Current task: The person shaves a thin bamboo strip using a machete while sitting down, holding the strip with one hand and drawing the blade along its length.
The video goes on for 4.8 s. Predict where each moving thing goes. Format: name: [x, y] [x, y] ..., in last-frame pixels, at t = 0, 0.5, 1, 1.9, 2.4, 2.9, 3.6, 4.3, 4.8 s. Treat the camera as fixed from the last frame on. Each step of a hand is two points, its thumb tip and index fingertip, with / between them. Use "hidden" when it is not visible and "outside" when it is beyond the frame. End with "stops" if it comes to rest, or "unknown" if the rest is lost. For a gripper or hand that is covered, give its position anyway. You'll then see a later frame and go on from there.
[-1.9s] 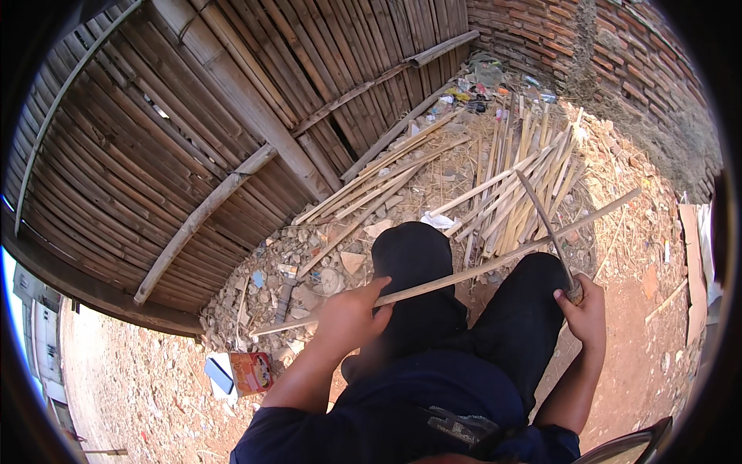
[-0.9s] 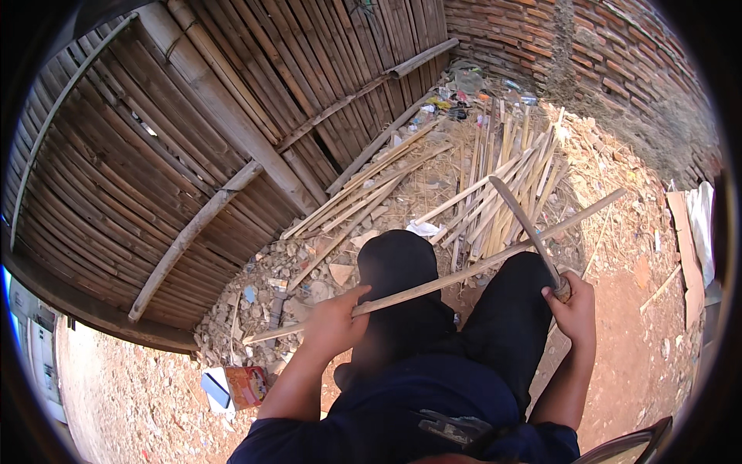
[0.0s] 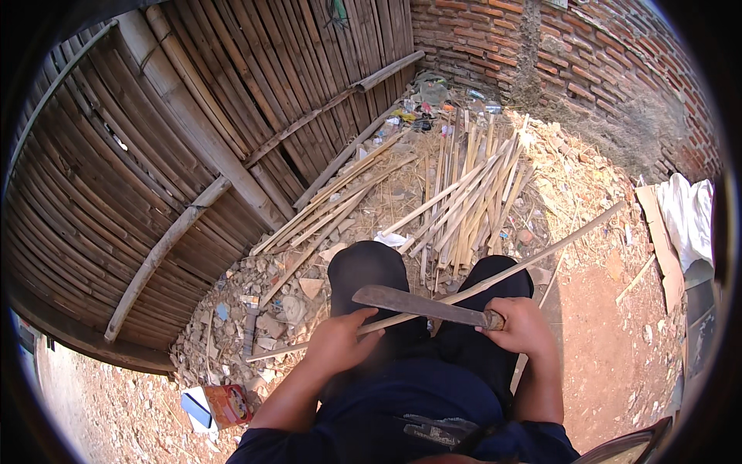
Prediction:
machete with wooden handle: [431, 309] [447, 291] [475, 260] [510, 228] [475, 248] [476, 240] [458, 254] [422, 291] [442, 279]
long thin bamboo strip: [446, 302] [447, 293] [441, 289] [421, 293] [418, 278] [424, 286] [422, 277] [433, 283] [431, 281]
left hand: [379, 332]/[371, 311] [387, 331]/[376, 310] [399, 337]/[386, 313] [374, 342]/[363, 318] [369, 338]/[359, 315] [376, 342]/[365, 321] [386, 331]/[373, 309] [369, 337]/[355, 314] [368, 333]/[356, 306]
right hand: [480, 328]/[492, 315] [494, 323]/[503, 309] [503, 304]/[513, 298] [522, 285]/[531, 281] [507, 286]/[519, 280] [507, 280]/[519, 275] [490, 293]/[501, 286] [476, 309]/[483, 297] [493, 309]/[499, 294]

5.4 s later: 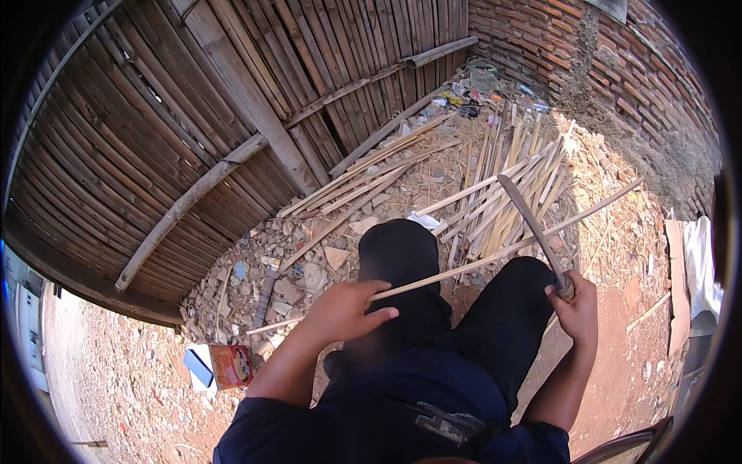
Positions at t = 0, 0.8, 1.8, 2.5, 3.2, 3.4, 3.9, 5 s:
machete with wooden handle: [539, 234] [466, 286] [486, 260] [433, 295] [467, 260] [459, 273] [464, 267] [448, 267]
long thin bamboo strip: [452, 273] [453, 283] [454, 276] [459, 273] [475, 233] [477, 246] [478, 257] [482, 251]
left hand: [397, 315]/[388, 284] [407, 316]/[396, 284] [409, 319]/[395, 285] [407, 320]/[393, 288] [388, 316]/[381, 291] [386, 319]/[381, 296] [386, 326]/[382, 303] [397, 328]/[393, 308]
right hand: [549, 293]/[557, 287] [507, 319]/[517, 307] [518, 305]/[530, 298] [498, 323]/[502, 308] [508, 307]/[513, 295] [506, 312]/[513, 297] [509, 312]/[516, 299] [500, 310]/[503, 295]

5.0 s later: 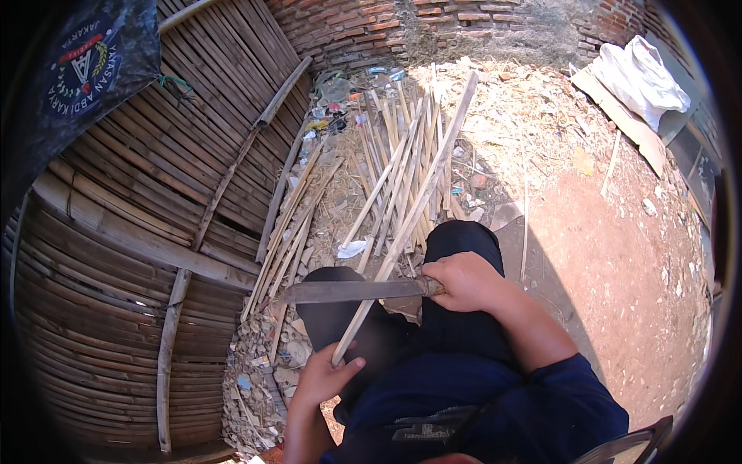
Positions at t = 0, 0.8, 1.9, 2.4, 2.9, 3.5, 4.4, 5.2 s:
machete with wooden handle: [365, 290] [338, 297] [345, 295] [344, 241] [347, 240] [354, 214] [355, 220] [356, 207]
long thin bamboo strip: [393, 253] [376, 241] [376, 254] [354, 229] [362, 218] [366, 212] [362, 205] [358, 206]
left hand: [362, 362]/[352, 347] [378, 330]/[362, 317] [385, 329]/[368, 318] [368, 291]/[373, 289] [370, 279]/[378, 281] [370, 274]/[377, 275] [366, 272]/[375, 274] [365, 272]/[373, 273]
right hand: [439, 292]/[433, 278] [417, 294]/[409, 280] [420, 275]/[411, 261] [400, 231]/[396, 217] [400, 226]/[400, 212] [404, 216]/[408, 200] [407, 219]/[411, 201] [408, 212]/[412, 199]

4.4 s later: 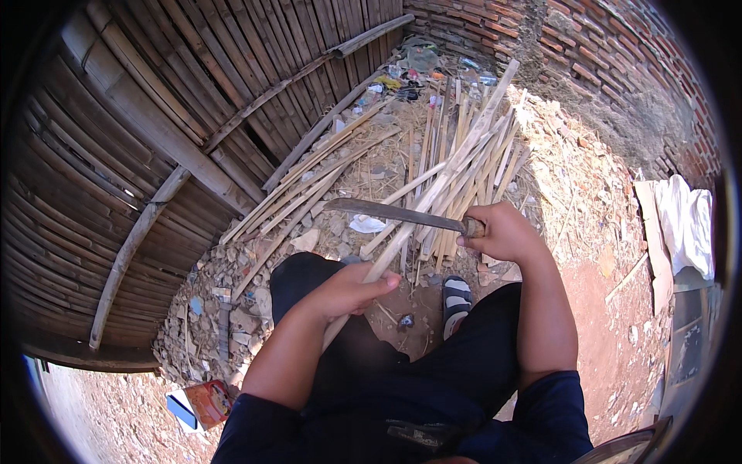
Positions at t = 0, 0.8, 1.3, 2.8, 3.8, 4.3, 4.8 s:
machete with wooden handle: [406, 215] [414, 201] [396, 229] [409, 216] [411, 202] [402, 210] [387, 230]
long thin bamboo strip: [424, 205] [419, 203] [417, 204] [418, 202] [416, 190] [401, 194] [399, 203]
left hand: [397, 280]/[399, 281] [394, 279]/[396, 278] [393, 279]/[395, 278] [389, 279]/[390, 277] [389, 282]/[380, 270] [383, 273]/[363, 257] [385, 274]/[362, 258]
right hand: [461, 244]/[472, 227] [464, 237]/[473, 224] [457, 249]/[467, 232] [466, 245]/[471, 229] [466, 236]/[472, 220] [456, 240]/[462, 222] [450, 249]/[454, 229]

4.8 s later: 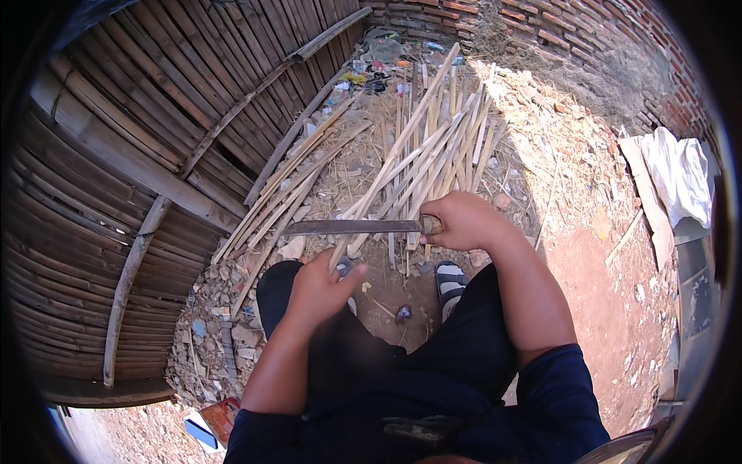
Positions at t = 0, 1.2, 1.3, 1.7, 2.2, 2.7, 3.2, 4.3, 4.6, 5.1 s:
machete with wooden handle: [364, 226] [375, 195] [357, 236] [359, 217] [360, 228] [357, 232] [373, 201] [369, 206] [390, 183] [396, 172]
right hand: [430, 236]/[432, 216] [432, 229]/[435, 208] [425, 247]/[424, 223] [424, 241]/[426, 219] [425, 239]/[434, 218] [425, 241]/[425, 222] [431, 228]/[439, 214] [436, 234]/[438, 214] [445, 221]/[448, 202] [446, 213]/[454, 196]

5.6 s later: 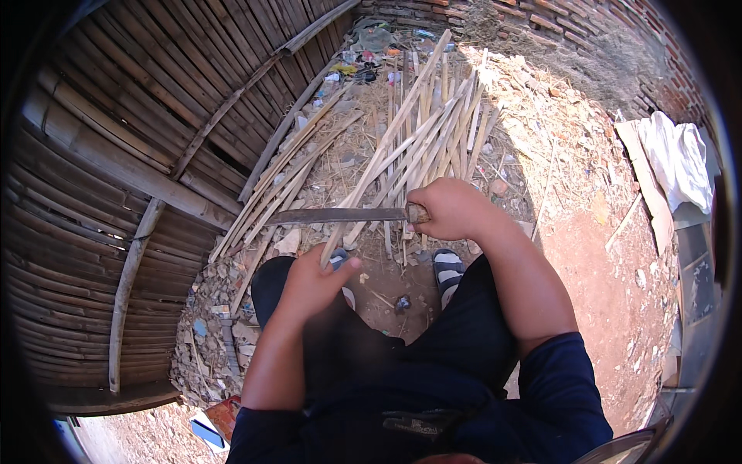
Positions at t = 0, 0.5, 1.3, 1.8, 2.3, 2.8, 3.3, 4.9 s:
machete with wooden handle: [349, 215] [346, 230] [350, 234] [356, 205] [349, 221] [352, 208] [353, 215] [367, 161]
left hand: [358, 262]/[340, 253] [356, 264]/[336, 243] [356, 264]/[338, 248] [353, 267]/[314, 236] [361, 272]/[317, 238] [357, 285]/[315, 245] [350, 277]/[326, 249] [352, 273]/[333, 257]
right hand: [417, 230]/[420, 210] [411, 217]/[408, 215] [422, 228]/[416, 219] [430, 216]/[425, 202] [416, 231]/[417, 211] [424, 218]/[428, 199] [420, 222]/[425, 204] [425, 197]/[429, 180]

